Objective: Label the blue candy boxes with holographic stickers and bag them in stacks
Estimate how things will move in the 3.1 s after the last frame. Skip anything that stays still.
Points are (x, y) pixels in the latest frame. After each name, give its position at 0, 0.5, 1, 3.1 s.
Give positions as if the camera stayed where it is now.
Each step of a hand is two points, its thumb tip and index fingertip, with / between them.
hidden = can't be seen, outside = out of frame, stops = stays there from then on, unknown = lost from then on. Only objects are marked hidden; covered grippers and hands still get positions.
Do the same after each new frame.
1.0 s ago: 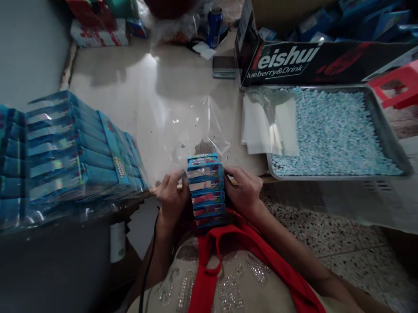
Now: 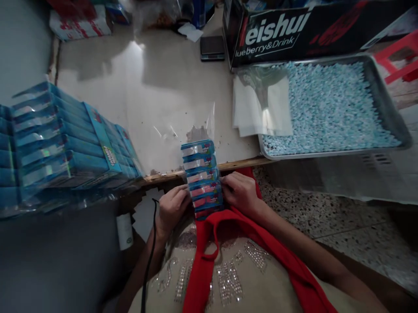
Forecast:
stack of blue candy boxes: (202, 177) (201, 172) (201, 160) outside
clear plastic bag: (193, 139) (197, 152) (200, 152) outside
left hand: (189, 195)/(190, 197) (197, 206)/(190, 191) (196, 196)/(186, 171) (7, 228)/outside
right hand: (223, 182)/(221, 190) (224, 195)/(215, 178) (212, 199)/(213, 169) unknown

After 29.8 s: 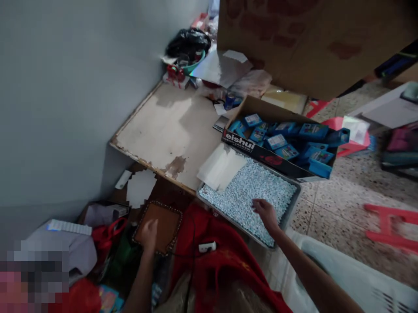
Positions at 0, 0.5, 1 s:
bundle of flat clear plastic bags: (221, 168) (220, 162) (186, 146)
left hand: (141, 214)/(143, 227) (217, 164)/(213, 158) (186, 156)/(184, 157)
right hand: (250, 201)/(250, 203) (222, 177)/(230, 182) (222, 179)/(229, 183)

